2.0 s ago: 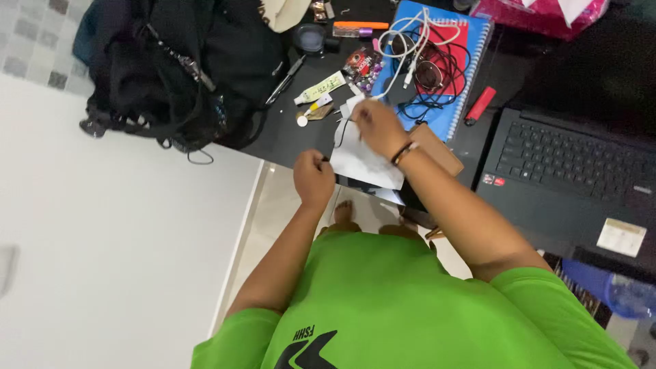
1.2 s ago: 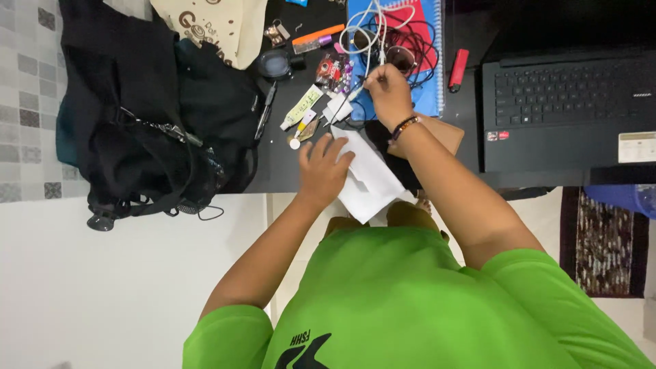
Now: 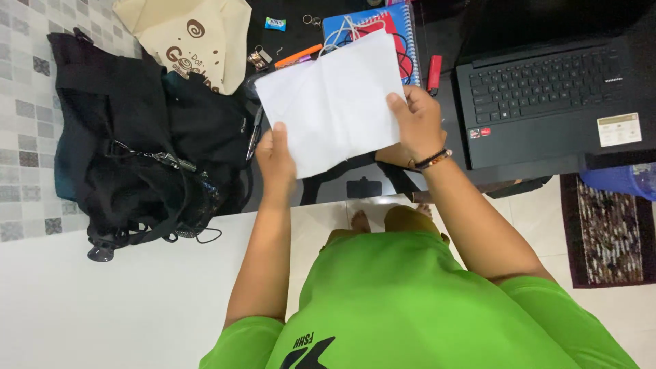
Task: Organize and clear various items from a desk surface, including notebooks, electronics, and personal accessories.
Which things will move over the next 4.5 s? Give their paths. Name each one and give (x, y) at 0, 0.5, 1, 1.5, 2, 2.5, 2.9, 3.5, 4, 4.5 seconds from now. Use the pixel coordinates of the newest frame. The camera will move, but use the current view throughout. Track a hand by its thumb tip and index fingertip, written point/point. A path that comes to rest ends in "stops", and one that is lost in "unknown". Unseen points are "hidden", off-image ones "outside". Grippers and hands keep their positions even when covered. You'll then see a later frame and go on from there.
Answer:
folded white printed paper: (331, 103) (351, 108) (354, 112) (362, 150) (354, 113) (348, 116) (348, 102) (342, 100) (364, 125) (454, 172)
left hand: (280, 122)/(291, 137) (306, 138)/(309, 144) (305, 127)/(315, 136) (344, 152)/(350, 149) (335, 130)/(336, 137) (306, 138)/(308, 144) (284, 136)/(289, 136) (283, 139)/(287, 142) (280, 148)/(283, 149) (405, 155)/(414, 157)
right hand: (393, 93)/(393, 94) (419, 102)/(418, 101) (413, 117)/(419, 118) (382, 112)/(374, 113) (349, 163)/(354, 138) (393, 123)/(385, 116) (419, 105)/(419, 106) (411, 99)/(408, 98) (454, 110)/(450, 119) (487, 184)/(490, 164)

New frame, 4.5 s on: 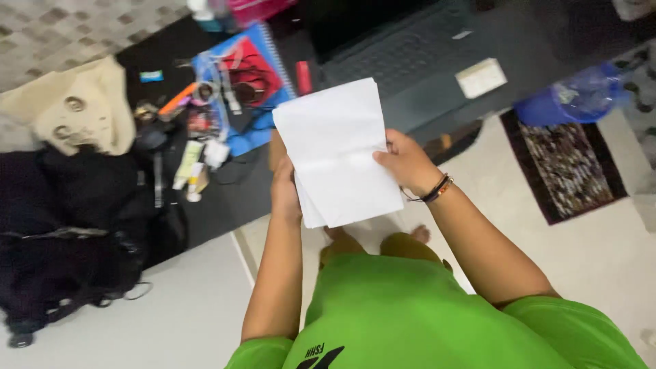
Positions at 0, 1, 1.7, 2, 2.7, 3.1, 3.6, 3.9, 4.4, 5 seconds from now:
folded white printed paper: (336, 154) (653, 178) (583, 120) (583, 120) (583, 120) hidden hidden hidden hidden hidden
left hand: (290, 152)/(303, 151) (523, 164)/(510, 166) (537, 151)/(523, 154) (544, 173)/(536, 175) (451, 249)/(451, 240) (328, 261)/(331, 253) (219, 222)/(224, 216) (155, 203)/(164, 198) (108, 156)/(118, 152) (109, 143)/(119, 140)
right hand: (374, 155)/(373, 136) (635, 195)/(643, 183) (604, 124)/(604, 112) (569, 169)/(564, 177) (466, 241)/(457, 239) (339, 237)/(331, 235) (220, 192)/(217, 191) (167, 176)/(162, 175) (121, 147)/(116, 142) (132, 139)/(129, 133)

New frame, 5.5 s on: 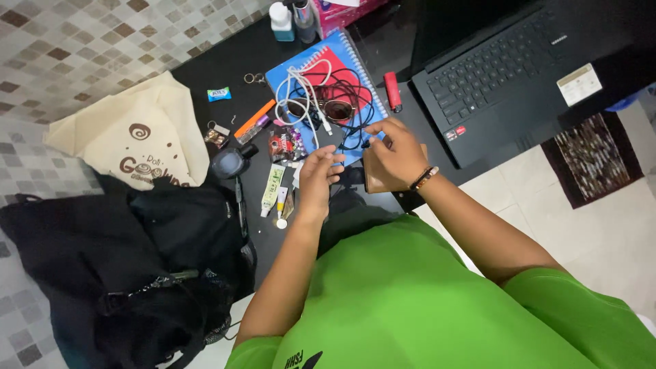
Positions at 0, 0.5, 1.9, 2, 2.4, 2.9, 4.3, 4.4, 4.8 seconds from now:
tangled black cable: (346, 111) (346, 111) (336, 144) (337, 145) (367, 177) stops
white charger with cable: (301, 100) (301, 100) (298, 116) (296, 125) (309, 132) stops
round sunglasses: (323, 110) (323, 110) (321, 138) (321, 145) (331, 147) (331, 147) (331, 147) (331, 147) hidden
ring with blue stone: (258, 78) (258, 78) (258, 78) (258, 78) (283, 58) (283, 78) (319, 186) (320, 191) (326, 195)
red candy packet: (281, 145) (281, 145) (279, 144) (275, 147) hidden hidden (287, 171) stops
purple dotted candy wrapper: (296, 148) (296, 148) (294, 157) (286, 168) hidden hidden (301, 188) stops
left hand: (328, 156)/(333, 148) (327, 155)/(322, 147) (302, 169)/(286, 155) (292, 168)/(281, 157) (302, 127)/(295, 114) (316, 130)/(312, 118) (379, 200)/(372, 184) (382, 205)/(373, 187) (387, 214)/(377, 196)
right hand: (374, 138)/(368, 130) (378, 132)/(373, 109) (320, 155)/(314, 124) (321, 155)/(321, 138) (303, 76)/(291, 63) (307, 95)/(299, 90) (344, 183)/(315, 156) (345, 189)/(308, 158) (350, 181)/(335, 181)

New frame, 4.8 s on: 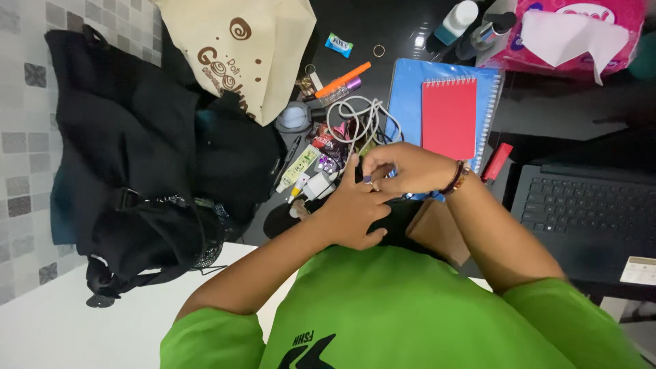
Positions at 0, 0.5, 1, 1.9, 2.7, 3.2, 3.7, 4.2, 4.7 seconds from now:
black backpack with teal lining: (154, 164) (154, 164) (154, 164) (154, 164) (154, 164) (187, 159) (218, 157) (196, 170) (171, 173)
cream printed tote bag: (241, 46) (241, 46) (241, 46) (231, 13) (193, 5) (195, 39) (149, 36) (86, 126) (86, 126)
ring with blue stone: (369, 181) (368, 186) (348, 181) (243, 95) (82, 130) (60, 171) (86, 187) (29, 212) outside
left hand: (387, 231)/(387, 210) (390, 239)/(392, 216) (382, 210)/(382, 200) (279, 88)/(270, 40) (154, 90)/(139, 65) (153, 146)/(141, 157) (165, 165)/(160, 158) (103, 167)/(89, 149) (70, 153)/(31, 142)
right hand: (376, 183)/(362, 175) (378, 189)/(367, 182) (356, 187)/(353, 174) (333, 66)/(334, 64) (276, 42)/outside outside (246, 9)/(239, 7) (200, 62)/(213, 76) (187, 154)/(188, 119)

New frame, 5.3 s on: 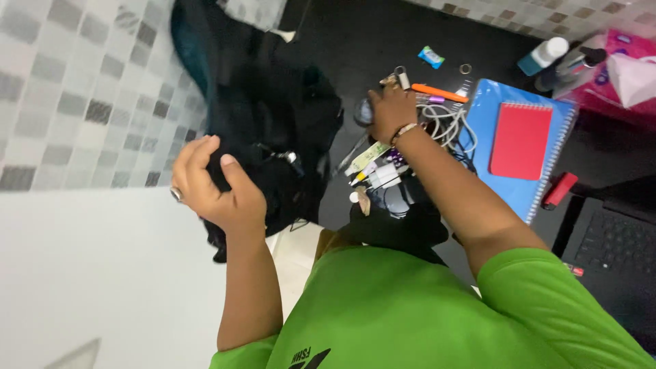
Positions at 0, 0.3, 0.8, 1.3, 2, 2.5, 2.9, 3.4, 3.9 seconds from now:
black backpack with teal lining: (266, 123) (270, 150) (278, 167) (282, 155) (278, 130) (269, 122) (271, 121) (267, 111) (263, 113)
ring with blue stone: (176, 194) (169, 242) (199, 228) (221, 208) (306, 132) (297, 148) (299, 151) (294, 142) (302, 117)
round dark perfume bottle: (366, 111) (367, 112) (354, 161) (333, 146) (353, 92) (336, 75) (331, 82) hidden hidden
left hand: (223, 158)/(218, 143) (218, 196)/(201, 187) (257, 186)/(240, 177) (275, 168)/(251, 150) (333, 131)/(332, 127) (327, 140)/(334, 128) (330, 127)/(339, 128) (323, 121)/(333, 125) (346, 119)/(330, 90)
right hand: (370, 128)/(370, 94) (364, 121)/(378, 88) (359, 125)/(355, 127) (349, 145)/(332, 108) (368, 110)/(365, 91) (356, 93)/(333, 79) (334, 111)/(329, 89) (331, 100)/(337, 98) (448, 92)/(444, 76)

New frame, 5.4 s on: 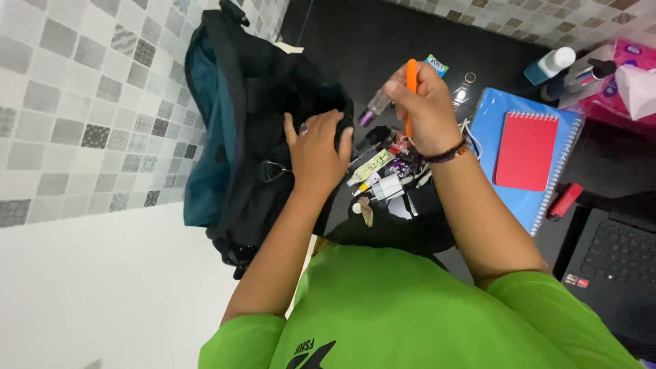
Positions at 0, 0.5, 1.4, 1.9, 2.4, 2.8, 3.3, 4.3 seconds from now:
black backpack with teal lining: (261, 138) (271, 156) (302, 180) (303, 179) (303, 178) (291, 172) (265, 156) (274, 132)
ring with blue stone: (303, 129) (187, 221) (230, 215) hidden hidden hidden hidden (267, 198)
orange pen: (411, 92) (366, 114) (221, 243) (210, 245) hidden hidden hidden hidden
red candy packet: (399, 145) (399, 145) (399, 145) (399, 145) (399, 145) (399, 145) (399, 145) (403, 117)
left hand: (349, 129)/(341, 116) (242, 188)/(239, 189) (278, 221)/(271, 198) (252, 230)/(253, 192) (256, 226)/(267, 214) (229, 226)/(226, 191) (211, 187)/(175, 149) (317, 162)/(270, 145)
right hand: (388, 84)/(400, 79) (372, 115)/(373, 105) (248, 204)/(236, 194) (238, 214)/(227, 212) (249, 214)/(277, 203) (261, 238)/(249, 215) (275, 201)/(242, 154) (426, 96)/(417, 97)

